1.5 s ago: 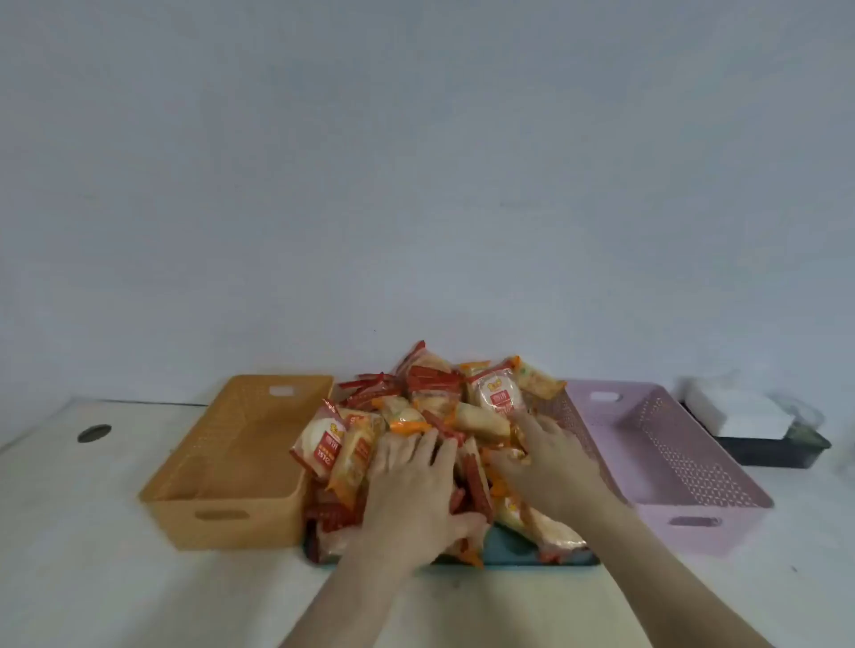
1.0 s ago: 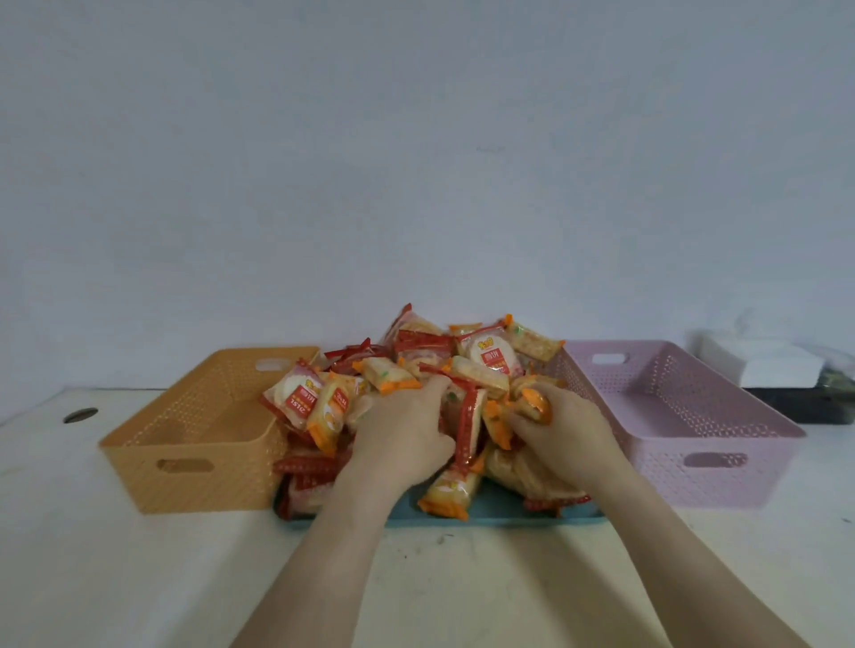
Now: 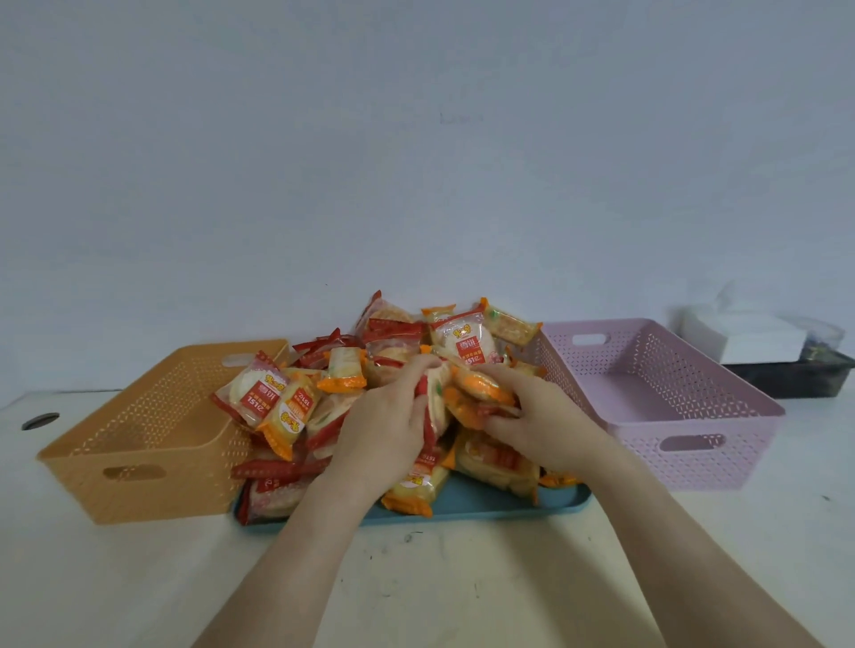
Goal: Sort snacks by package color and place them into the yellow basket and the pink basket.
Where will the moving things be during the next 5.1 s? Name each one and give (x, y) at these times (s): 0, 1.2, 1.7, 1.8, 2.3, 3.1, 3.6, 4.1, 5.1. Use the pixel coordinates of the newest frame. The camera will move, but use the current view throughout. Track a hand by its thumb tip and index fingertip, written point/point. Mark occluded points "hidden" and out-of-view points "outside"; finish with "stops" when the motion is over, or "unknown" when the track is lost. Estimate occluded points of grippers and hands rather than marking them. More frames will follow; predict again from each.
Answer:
pair of yellow snack packets: (478, 390) (455, 389) (442, 390) (454, 388) (632, 279) (646, 395) stops
yellow snack packet: (417, 485) hidden (414, 490) (428, 464) (505, 316) (618, 421) stops
pair of yellow snack packets: hidden hidden hidden hidden hidden hidden hidden (474, 379) (441, 308)
bunch of yellow snack packets: hidden hidden hidden hidden hidden (512, 382) (485, 387) (508, 396) (599, 311)
left hand: (431, 388)/(447, 356) (425, 468)/(426, 442) (413, 438)/(397, 447) (434, 464)/(411, 456) (518, 318)/(513, 289) (462, 393)/(477, 370) (431, 384)/(448, 345) (450, 404)/(459, 358) (447, 310)/(438, 300)
right hand: (479, 416)/(463, 361) (438, 422)/(447, 367) (437, 426)/(432, 414) (448, 411)/(441, 402) (617, 290)/(665, 226) (495, 414)/(506, 371) (494, 411)/(501, 387) (486, 434)/(490, 406) (588, 301)/(598, 289)

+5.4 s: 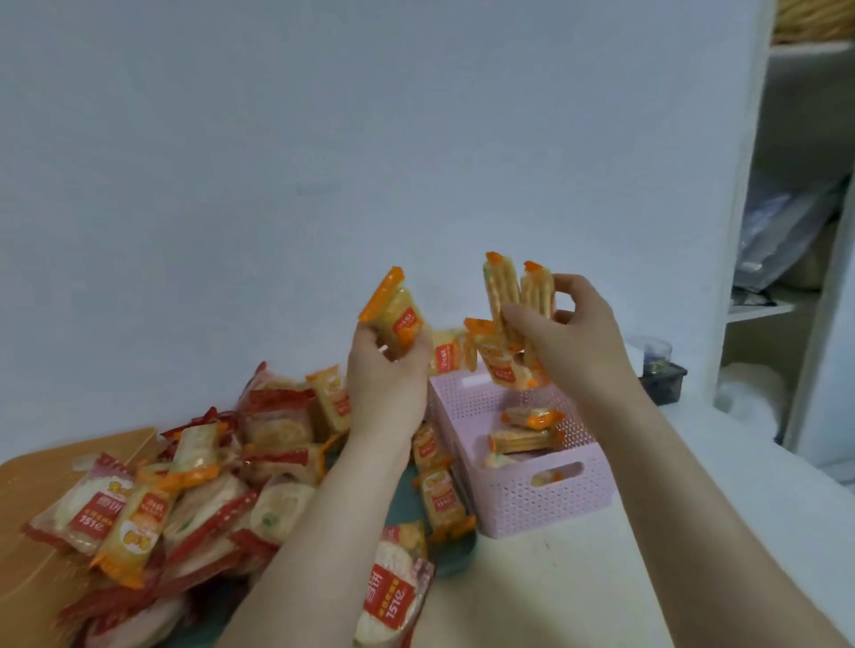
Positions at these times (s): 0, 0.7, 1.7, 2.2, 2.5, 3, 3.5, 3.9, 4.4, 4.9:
red round rice cracker packet: (390, 595) (375, 569) outside outside (349, 603) (396, 522) stops
pair of yellow snack packets: (414, 327) (498, 439) hidden hidden hidden hidden hidden hidden hidden hidden
bunch of yellow snack packets: (514, 321) (554, 435) (554, 435) (554, 435) (554, 435) (554, 435) (554, 435) hidden hidden hidden
yellow snack packet: (445, 504) (415, 536) (503, 410) (503, 447) stops
yellow snack packet: (136, 532) (136, 532) (136, 532) (136, 532) (136, 532) (135, 511) (207, 484) (175, 450) (100, 474) outside
yellow snack packet: (195, 453) (195, 453) (195, 453) (195, 453) (195, 453) (195, 453) (195, 453) (195, 453) (185, 473) (127, 491)
left hand: (429, 326)/(413, 321) (392, 549)/(388, 504) (405, 477)/(426, 457) (265, 613)/(275, 583) (253, 630)/(267, 586) (131, 530)/(57, 482) (157, 494)/(165, 475) (90, 463)/(111, 452) (0, 483)/(45, 470) (18, 463)/(55, 437)
right hand: (508, 305)/(529, 283) (425, 528)/(410, 482) (505, 433)/(517, 397) outside/(333, 560) outside/(346, 543) (240, 582)/(209, 515) (304, 523)/(297, 500) (236, 447)/(251, 403) (213, 476)/(216, 461) (147, 462)/(129, 417)

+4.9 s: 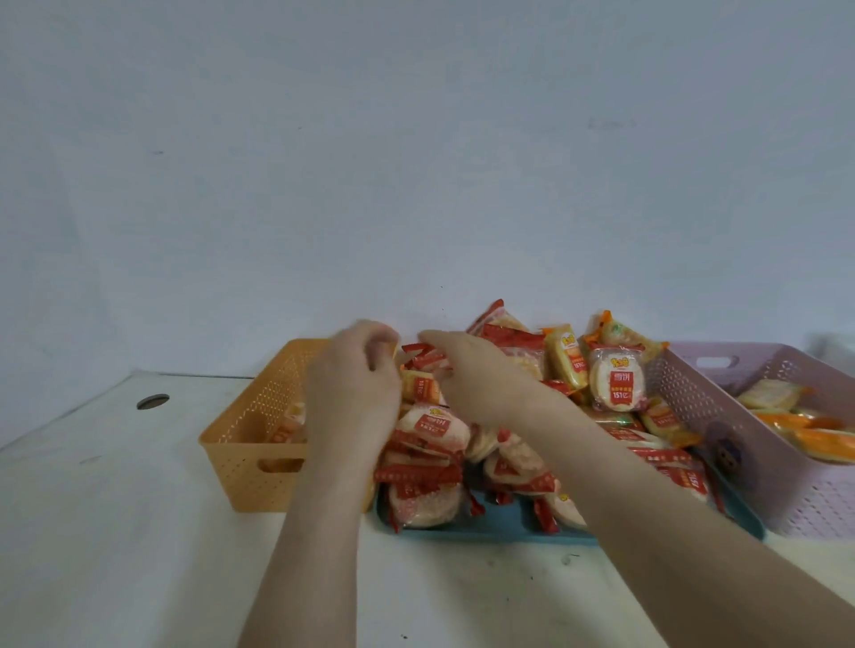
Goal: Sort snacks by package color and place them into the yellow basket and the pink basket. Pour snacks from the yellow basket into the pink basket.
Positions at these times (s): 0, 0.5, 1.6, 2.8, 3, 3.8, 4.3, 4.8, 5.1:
yellow plastic basket: (274, 428) (274, 428) (274, 428) (431, 414) (584, 519) (720, 628) stops
yellow snack packet: (421, 387) (464, 389) (417, 313) hidden hidden hidden hidden hidden hidden
yellow snack packet: (566, 357) (499, 363) (425, 295) hidden hidden hidden hidden hidden hidden
left hand: (374, 342)/(395, 327) (458, 382)/(461, 359) (445, 304)/(433, 291) (298, 517)/(341, 429) (455, 576)/(473, 500) (576, 642)/(551, 566) (550, 615)/(582, 504) (590, 643)/(607, 527) (659, 610)/outside
right hand: (444, 367)/(421, 324) (518, 341)/(505, 322) (440, 318)/(410, 339) (544, 431)/(519, 333) (705, 512)/(641, 405) outside/(581, 599) (614, 629)/outside (660, 521)/(696, 535) (674, 530)/(649, 502)

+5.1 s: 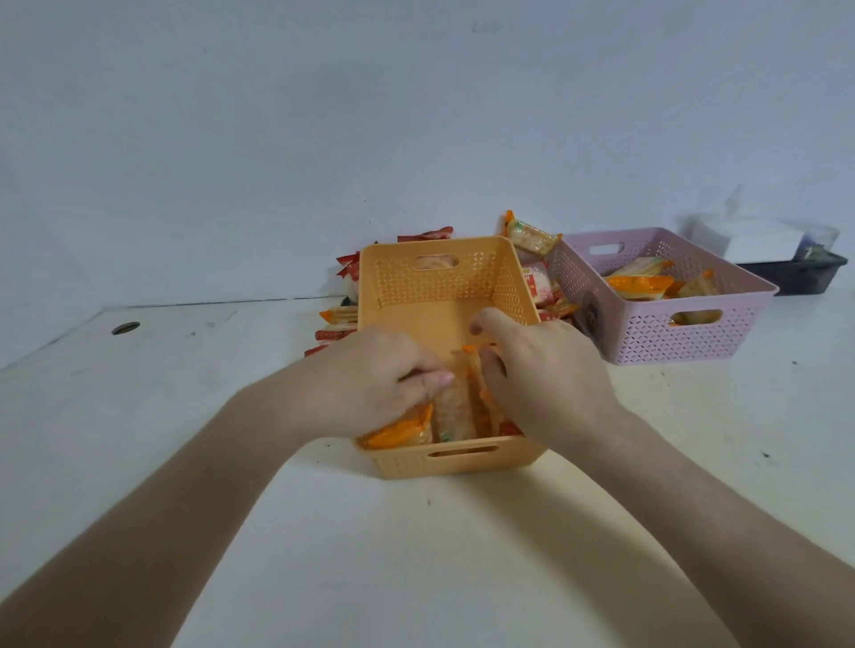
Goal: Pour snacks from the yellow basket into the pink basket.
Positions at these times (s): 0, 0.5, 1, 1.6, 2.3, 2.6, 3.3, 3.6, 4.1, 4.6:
yellow plastic basket: (446, 354) (446, 354) (446, 354) (446, 354) (481, 426) (477, 438) stops
yellow snack packet: (339, 315) (339, 315) (339, 315) (339, 315) (339, 315) (339, 315) (370, 261) (458, 209) (452, 224) (420, 211)
pair of yellow snack packets: hidden hidden hidden hidden hidden hidden hidden (491, 311) (471, 279) (478, 224)
left hand: (456, 375)/(433, 407) (457, 397)/(453, 379) (463, 427)/(446, 442) (364, 290)/(352, 272) (401, 405)/(418, 380) (344, 319)/(358, 313) (375, 273)/(358, 279) (459, 225)/(453, 210) (451, 239)/(446, 237) (447, 228)/(450, 219)
right hand: (484, 337)/(473, 324) (495, 366)/(450, 318) (470, 397)/(490, 425) (541, 281)/(531, 280) (548, 378)/(534, 350) (534, 287)/(541, 268) (476, 285)/(495, 246) (480, 294)/(494, 294) (481, 281)/(487, 278) (464, 179)/(452, 185)

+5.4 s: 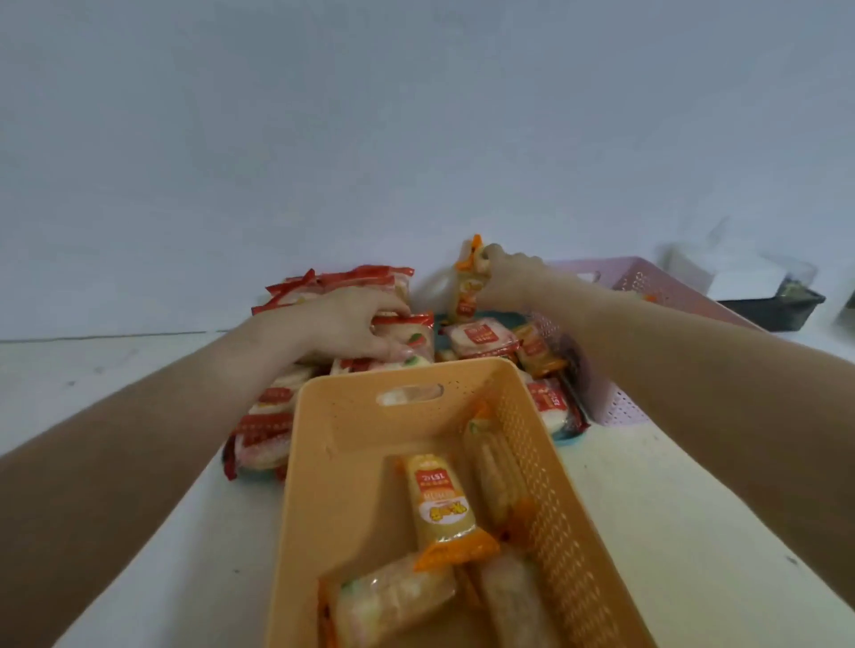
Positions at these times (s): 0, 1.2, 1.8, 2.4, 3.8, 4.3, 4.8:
yellow snack packet: (442, 508) (442, 508) (442, 508) (442, 508) (442, 508) (370, 529) (297, 551)
red round rice cracker packet: (398, 355) (356, 388) outside (512, 369) (586, 281) (481, 401) (472, 464)
red round rice cracker packet: (481, 338) (481, 415) (489, 580) (539, 464) (611, 345) hidden hidden
left hand: (418, 350)/(417, 313) (355, 375)/(340, 305) outside (534, 368)/(492, 318) (513, 383)/(548, 398) unknown
right hand: (468, 295)/(481, 266) (454, 378)/(448, 335) (454, 512)/(486, 474) (530, 340)/(514, 320) (608, 256)/(579, 257) (482, 381)/(477, 329) (469, 462)/(474, 409)

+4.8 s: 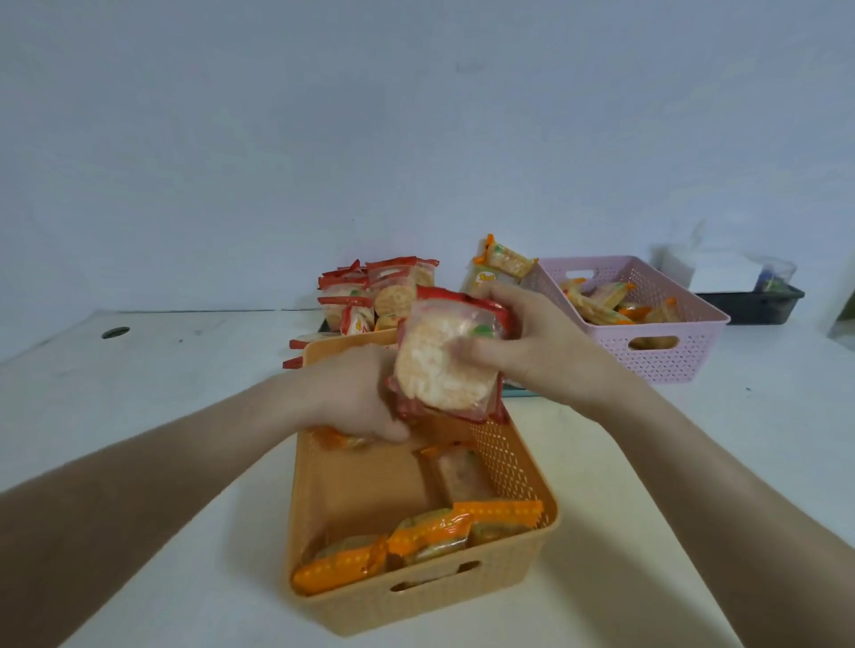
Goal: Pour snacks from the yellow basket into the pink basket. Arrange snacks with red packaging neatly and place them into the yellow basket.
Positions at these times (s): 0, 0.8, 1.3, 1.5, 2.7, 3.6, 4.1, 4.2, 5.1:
yellow plastic basket: (412, 488) (439, 366) (584, 155) (635, 158) (660, 96) (487, 368) stops
yellow snack packet: (341, 436) (371, 363) (525, 189) (577, 180) hidden hidden hidden hidden hidden
red round rice cracker packet: (452, 355) (474, 305) (630, 179) (668, 189) (675, 166) (469, 403) (494, 390) (504, 381) (524, 407)
red round rice cracker packet: hidden hidden hidden hidden hidden (437, 415) (463, 392) (462, 381) (459, 416)
left hand: (412, 441)/(419, 400) (340, 336)/(356, 292) (516, 149)/(533, 107) (570, 171)/(584, 141) (561, 140)/(578, 73) (428, 364)/(423, 309) (467, 420)/(484, 377) (478, 418)/(490, 369) (495, 404)/(501, 374)
right hand: (447, 348)/(452, 317) (483, 322)/(485, 275) (630, 180)/(658, 166) (664, 202)/(696, 172) (671, 181)/(725, 134) (487, 396)/(463, 371) (511, 382)/(492, 356) (515, 375)/(499, 348) (535, 400)/(527, 382)

